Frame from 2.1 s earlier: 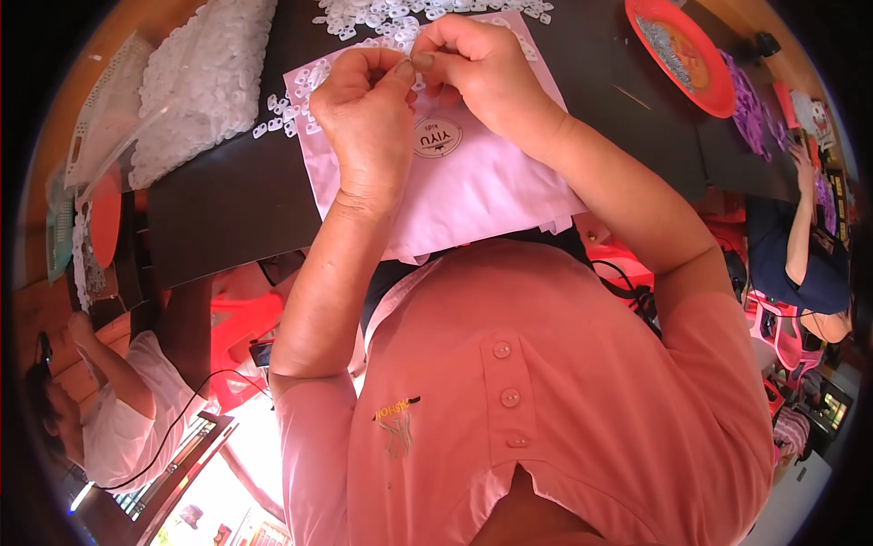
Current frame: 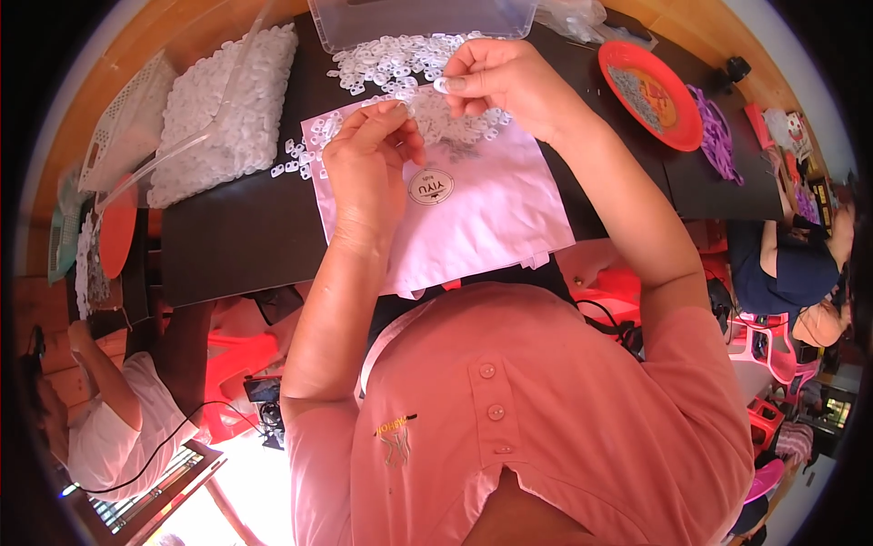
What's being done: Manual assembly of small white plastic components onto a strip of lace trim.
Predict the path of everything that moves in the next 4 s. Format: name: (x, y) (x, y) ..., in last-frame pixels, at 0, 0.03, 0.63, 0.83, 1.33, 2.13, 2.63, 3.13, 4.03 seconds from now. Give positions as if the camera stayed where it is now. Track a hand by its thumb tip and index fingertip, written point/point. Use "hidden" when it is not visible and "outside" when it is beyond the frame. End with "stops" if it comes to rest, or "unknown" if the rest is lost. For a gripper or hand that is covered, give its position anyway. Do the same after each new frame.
white plastic clip cover: (441, 85) (439, 88) (381, 160) (382, 158) (385, 153) (435, 92) (434, 97) (429, 105) (427, 99)
white plastic clip base: (409, 109) (408, 107) (385, 97) (389, 96) (390, 98) (418, 103) stops
left hand: (395, 109)/(400, 108) (393, 109)/(399, 107) (371, 101)/(377, 97) (373, 101)/(378, 97) (370, 105)/(378, 97) (407, 107)/(409, 106) (410, 109)/(412, 108) (415, 110)/(415, 107) (418, 111)/(422, 111)
right hand: (451, 85)/(454, 87) (451, 88)/(453, 90) (388, 166)/(386, 160) (388, 162)/(386, 160) (390, 161)/(384, 154) (447, 91)/(432, 82) (448, 100)/(430, 88) (442, 106)/(426, 95) (439, 103)/(430, 98)

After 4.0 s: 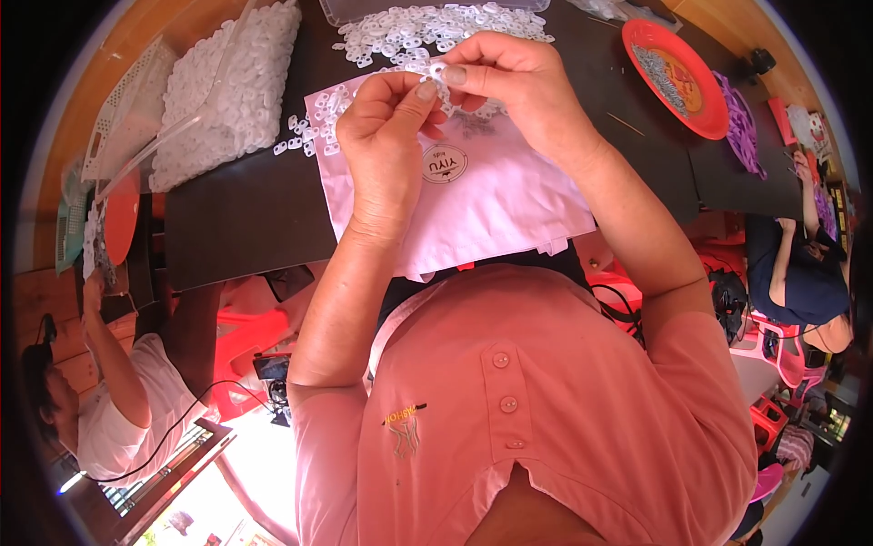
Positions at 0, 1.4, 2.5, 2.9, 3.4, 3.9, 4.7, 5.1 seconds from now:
white plastic clip cover: (436, 71) (496, 59) (570, 67) (570, 63) (498, 116) (483, 121) hidden hidden
left hand: (427, 84)/(432, 84) (405, 81)/(414, 81) (420, 95)/(428, 90) (448, 99)/(451, 94) (504, 139)/(498, 108) (494, 133)/(481, 113) (367, 158)/(366, 150) (377, 151)/(375, 148)
right hand: (449, 76)/(440, 70) (508, 57)/(511, 63) (584, 72)/(584, 67) (571, 62)/(584, 72) (507, 116)/(514, 130) (496, 112)/(495, 133) (479, 70)/(489, 92) (473, 92)/(482, 103)

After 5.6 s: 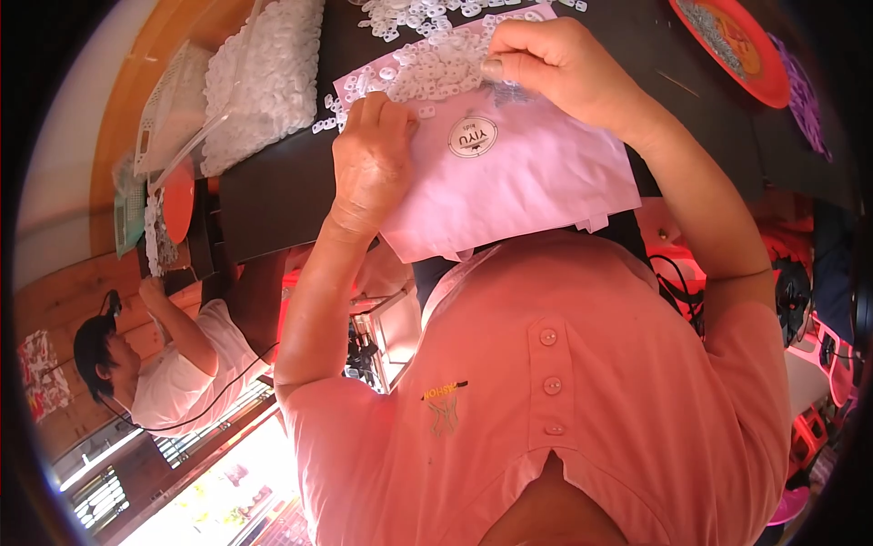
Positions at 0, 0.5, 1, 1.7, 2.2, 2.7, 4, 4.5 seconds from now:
white plastic clip base: hidden (469, 95) (468, 84) (467, 69) (470, 41) (479, 45) (479, 55) (534, 66)
left hand: (410, 122)/(411, 114) (459, 94)/(472, 102) (430, 111)/(415, 110) (453, 71)/(462, 69) (464, 47)/(468, 44) (468, 48)/(474, 46) (473, 55)/(476, 59) (530, 73)/(527, 73)
right hand: (491, 66)/(501, 71) (490, 95)/(475, 86) (498, 47)/(507, 45) (497, 56)/(492, 43) (504, 38)/(506, 28) (508, 42)/(504, 32) (503, 58)/(495, 52) (550, 28)/(518, 4)

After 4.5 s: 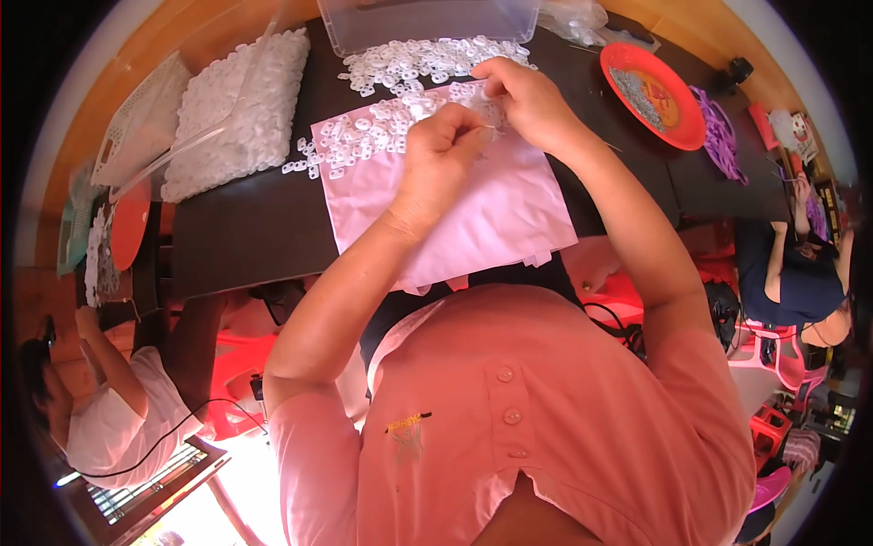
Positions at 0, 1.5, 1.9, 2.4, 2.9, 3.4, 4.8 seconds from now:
white plastic clip base: (491, 130) (482, 147) (484, 148) (484, 147) (468, 138) (432, 112) (464, 90)
white plastic clip cover: hidden hidden hidden hidden hidden (465, 90) (480, 77)
left hand: (487, 136)/(484, 136) (478, 151)/(475, 153) (480, 152)/(476, 155) (479, 151)/(476, 154) (464, 137)/(464, 139) (421, 112)/(420, 114) (458, 91)/(455, 90)
right hand: (503, 98)/(481, 76) (460, 65)/(455, 64) (446, 75)/(436, 72) (446, 78)/(435, 77) (442, 79)/(438, 73) (468, 88)/(458, 80) (488, 82)/(477, 69)

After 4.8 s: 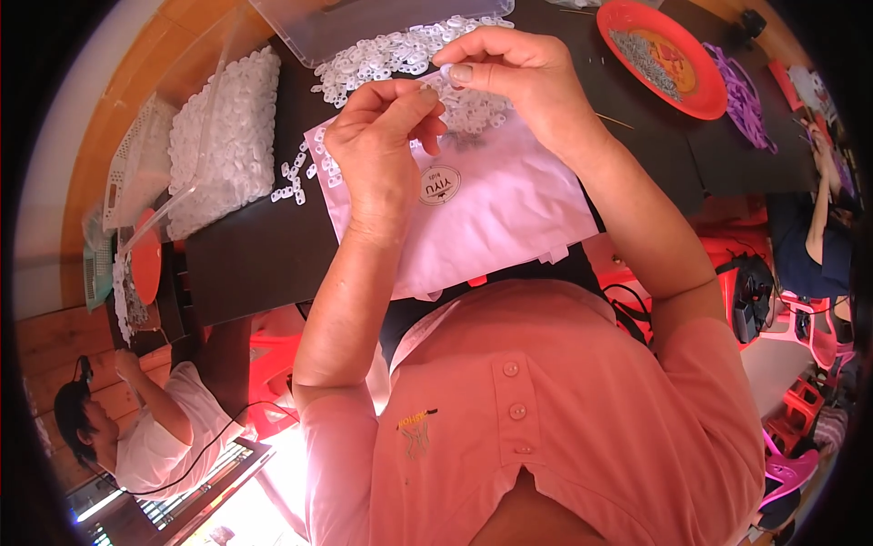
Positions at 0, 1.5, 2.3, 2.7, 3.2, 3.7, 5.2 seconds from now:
white plastic clip cover: (447, 71) (442, 92) (452, 76) (448, 78) (440, 83) (430, 91) (550, 50)
left hand: (424, 92)/(422, 91) (430, 97)/(431, 102) (429, 94)/(431, 98) (434, 97)/(434, 101) (434, 96)/(436, 97) (432, 98)/(432, 101) (450, 105)/(452, 101)
right hand: (457, 75)/(442, 62) (450, 95)/(446, 90) (462, 73)/(451, 58) (461, 77)/(450, 66) (454, 77)/(442, 75) (444, 82)/(435, 86) (555, 49)/(558, 49)

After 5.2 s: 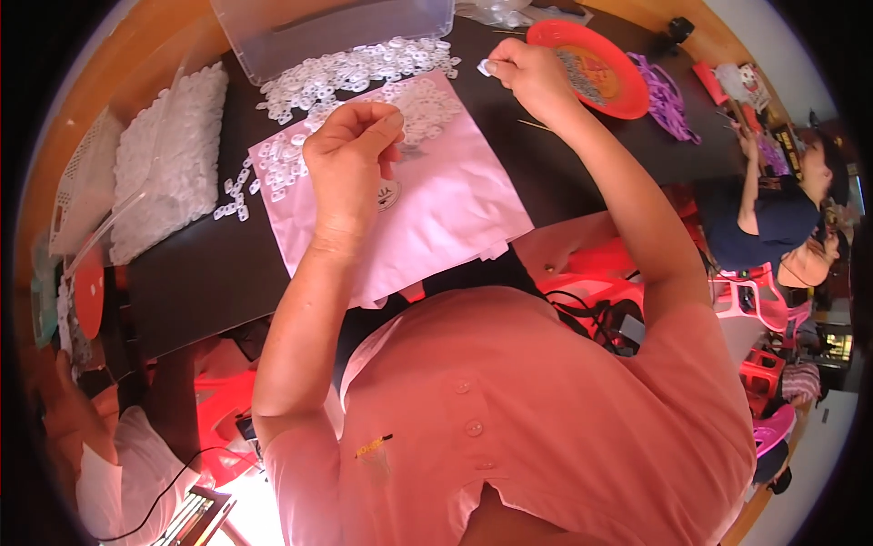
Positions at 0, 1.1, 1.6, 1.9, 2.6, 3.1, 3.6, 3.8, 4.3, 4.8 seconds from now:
white plastic clip cover: (484, 67) (508, 77) (428, 124) (423, 127) (129, 97) hidden hidden hidden hidden hidden
white plastic clip base: hidden hidden hidden hidden hidden hidden hidden (288, 183) (398, 129) (402, 136)
left hand: (393, 115)/(395, 113) (430, 139)/(430, 142) (439, 144)/(427, 109) (437, 141)/(416, 124) (156, 88)/(132, 87) (249, 210)/(238, 207) (247, 210)/(237, 215) (281, 183)/(275, 184) (391, 140)/(382, 123) (383, 132)/(372, 114)
right hand: (489, 65)/(491, 65) (506, 75)/(520, 74) (435, 120)/(454, 129) (432, 119)/(437, 132) (432, 88)/(430, 105) (414, 131)/(422, 133) (413, 143)/(418, 138) (416, 139)/(413, 128) (416, 136)/(406, 117) (415, 141)/(408, 126)

